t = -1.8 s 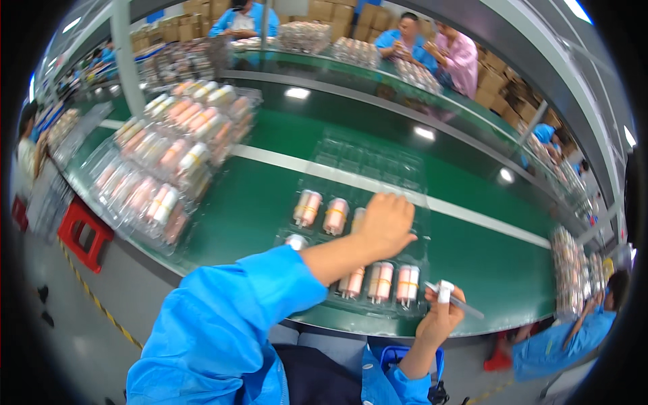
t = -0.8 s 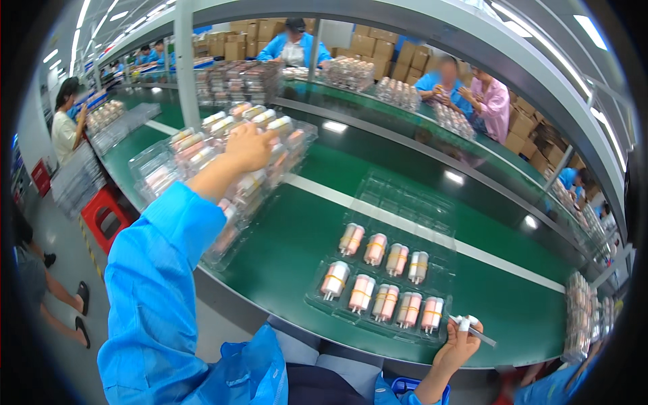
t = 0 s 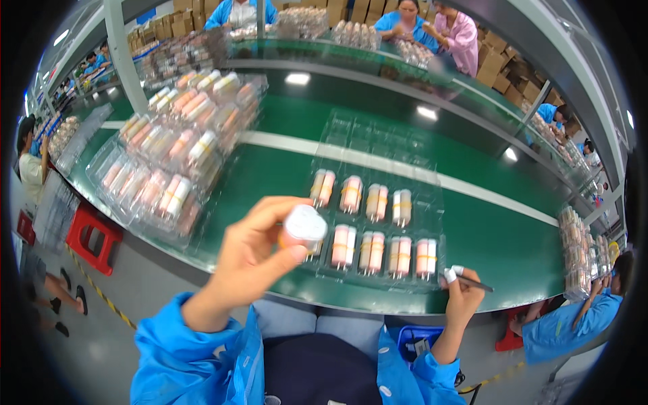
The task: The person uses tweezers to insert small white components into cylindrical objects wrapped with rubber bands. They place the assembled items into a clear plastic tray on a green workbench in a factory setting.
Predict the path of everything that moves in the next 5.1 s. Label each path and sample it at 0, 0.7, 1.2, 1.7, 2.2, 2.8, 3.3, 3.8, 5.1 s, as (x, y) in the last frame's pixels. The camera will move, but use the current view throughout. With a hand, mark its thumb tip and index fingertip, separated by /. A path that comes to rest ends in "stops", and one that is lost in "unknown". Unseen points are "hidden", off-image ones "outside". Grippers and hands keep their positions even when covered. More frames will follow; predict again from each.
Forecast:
rubber-banded bundle of pink and white cylinders: (302, 229) (338, 291) (342, 309) (332, 301) stops
metal tweezers: (469, 281) (425, 295) (405, 293) (390, 317) (386, 315) (385, 325) (377, 322) (387, 302) (390, 303)
left hand: (305, 248)/(306, 202) (340, 308)/(346, 267) (341, 321)/(354, 287) (331, 316)/(342, 277) (332, 317)/(341, 274) (331, 317)/(345, 279) (327, 316)/(342, 287) (328, 308)/(347, 285) (330, 310)/(347, 288)
right hand: (450, 273)/(455, 269) (408, 294)/(415, 284) (371, 296)/(378, 281) (351, 322)/(363, 302) (346, 321)/(357, 301) (343, 329)/(351, 311) (346, 324)/(352, 307) (355, 306)/(360, 290) (355, 306)/(359, 291)

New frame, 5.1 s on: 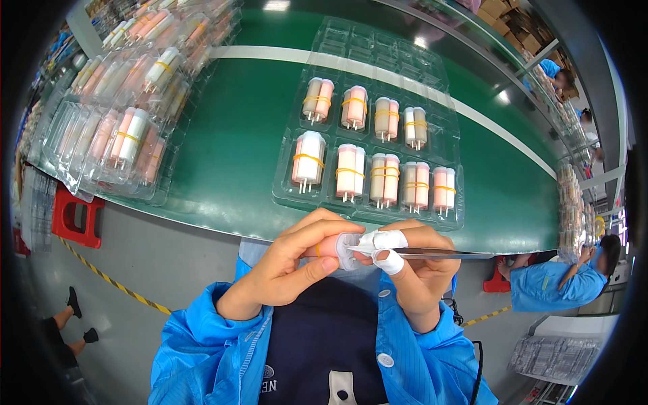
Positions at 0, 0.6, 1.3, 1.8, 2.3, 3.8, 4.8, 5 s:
rubber-banded bundle of pink and white cylinders: (335, 249) (332, 255) (333, 263) (335, 255) (334, 252) stops
metal tweezers: (420, 253) (419, 266) (430, 258) (425, 261) (424, 257) (437, 243) (428, 250) (428, 250)
left hand: (341, 264)/(358, 230) (337, 268)/(359, 237) (337, 276)/(363, 246) (339, 273)/(357, 233) (342, 272)/(355, 230) (340, 267)/(355, 229) (340, 271)/(350, 227) (338, 270)/(348, 228)
right hand: (374, 256)/(379, 237) (368, 267)/(373, 251) (383, 265)/(386, 247) (377, 262)/(384, 240) (378, 258)/(384, 239) (395, 251)/(398, 232) (382, 249)/(388, 231) (383, 249)/(389, 233)

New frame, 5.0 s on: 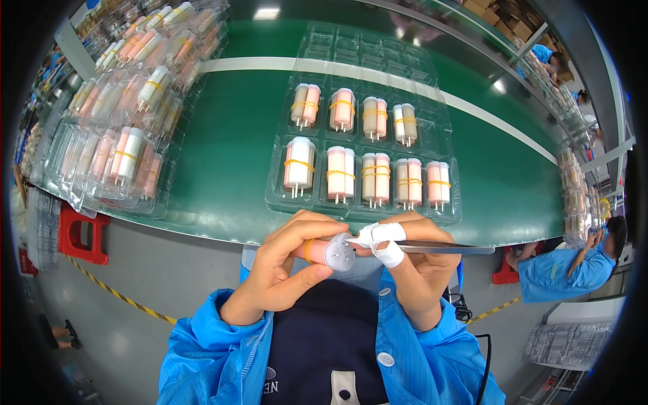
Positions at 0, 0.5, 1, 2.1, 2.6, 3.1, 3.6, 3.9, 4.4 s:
rubber-banded bundle of pink and white cylinders: (328, 251) (326, 251) (326, 246) (322, 243) (322, 243) (318, 239) (317, 242) (315, 244) (316, 249)
metal tweezers: (420, 246) (418, 246) (420, 229) (417, 249) (412, 259) (417, 249) (411, 252) stops
left hand: (332, 271)/(340, 229) (336, 273)/(341, 228) (338, 271)/(342, 219) (313, 252)/(339, 215) (308, 253)/(344, 217) (325, 258)/(323, 208) (325, 251)/(311, 219) (324, 246)/(308, 228) (325, 245)/(306, 239)
right hand: (374, 248)/(379, 232) (368, 246)/(372, 231) (376, 241)/(375, 228) (375, 261)/(380, 238) (370, 272)/(371, 246) (375, 260)/(379, 237) (369, 259)/(375, 235) (367, 259)/(373, 233) (370, 260)/(380, 233)

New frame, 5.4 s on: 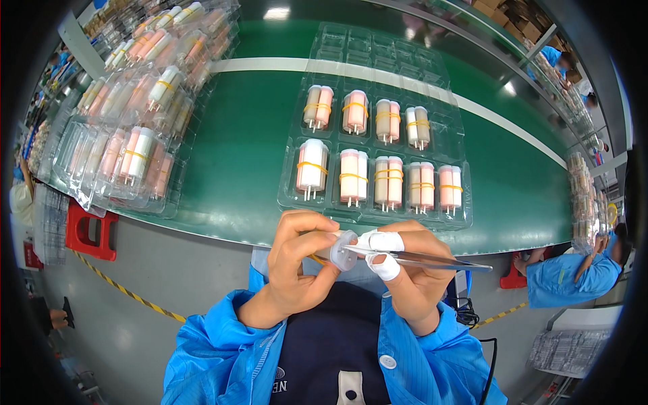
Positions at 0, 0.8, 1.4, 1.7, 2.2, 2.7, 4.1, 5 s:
rubber-banded bundle of pink and white cylinders: (335, 250) (336, 249) (330, 241) (331, 244) (319, 229) (244, 139) (287, 225) (338, 191)
metal tweezers: (418, 259) (420, 253) (422, 250) (422, 260) (450, 257) (458, 189) (464, 270) (471, 252)
left hand: (341, 254)/(328, 237) (336, 251)/(332, 239) (349, 261)/(339, 215) (343, 268)/(344, 217) (306, 244)/(346, 190) (204, 134)/(305, 97) (329, 270)/(311, 161) (344, 209)/(372, 152)
right hand: (371, 260)/(376, 239) (367, 255)/(366, 243) (378, 253)/(382, 235) (373, 267)/(381, 246) (425, 272)/(425, 243) (449, 195)/(434, 178) (451, 283)/(441, 249) (458, 261)/(447, 234)

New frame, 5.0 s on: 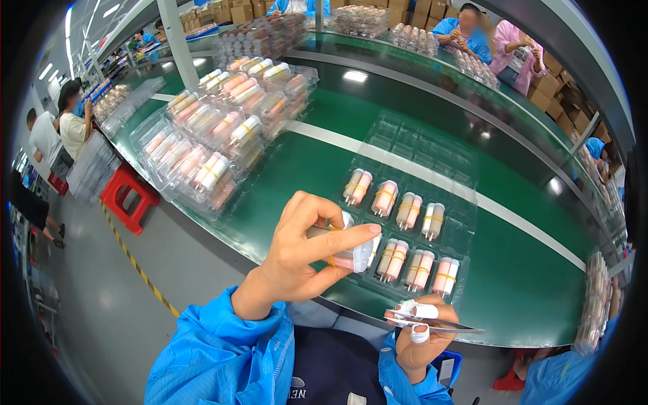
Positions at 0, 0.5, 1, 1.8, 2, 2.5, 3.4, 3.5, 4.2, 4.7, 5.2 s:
rubber-banded bundle of pink and white cylinders: (344, 250) (320, 249) (292, 238) (299, 231) (299, 232) (298, 237) (328, 280) (332, 285) stops
metal tweezers: (434, 324) (421, 333) (398, 322) (390, 313) (388, 313) (387, 312) (403, 307) (402, 310) (396, 304) (397, 302) hidden
left hand: (347, 265)/(372, 231) (325, 258)/(352, 241) (313, 245)/(305, 230) (312, 262)/(300, 202) (312, 261)/(302, 204) (318, 266)/(304, 208) (343, 306)/(340, 261) (341, 309)/(342, 264) (341, 308)/(350, 270) stops
right hand: (419, 326)/(421, 307) (398, 337)/(406, 314) (372, 326)/(381, 303) (364, 315)/(372, 295) (361, 315)/(370, 296) (360, 315)/(369, 296) (370, 303)/(382, 288) (366, 304)/(379, 289) (362, 296)/(369, 281) (364, 294)/(370, 279) unknown

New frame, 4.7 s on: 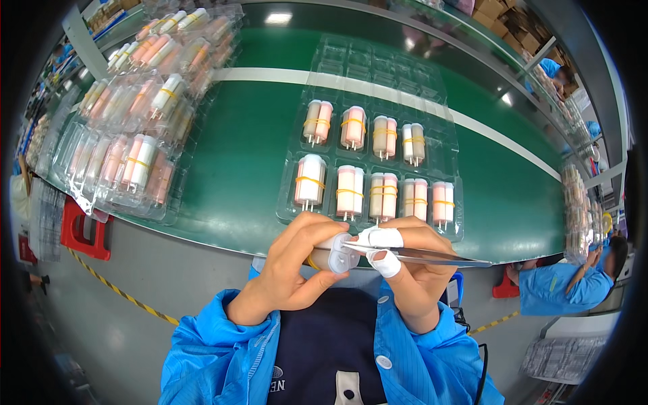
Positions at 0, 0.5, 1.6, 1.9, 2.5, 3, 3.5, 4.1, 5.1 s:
rubber-banded bundle of pink and white cylinders: (333, 254) (332, 255) (333, 253) (330, 251) (330, 250) (330, 248) (330, 247) (332, 247) (324, 238)
metal tweezers: (418, 255) hidden (416, 235) (421, 256) (412, 256) (411, 256) (410, 253) (411, 255) (431, 233)
left hand: (347, 275)/(342, 228) (348, 276)/(341, 230) (340, 264)/(340, 232) (344, 256)/(333, 229) (340, 254)/(335, 227) (340, 258)/(340, 226) (341, 254)/(337, 227) (343, 255)/(338, 226) (333, 262)/(329, 213)

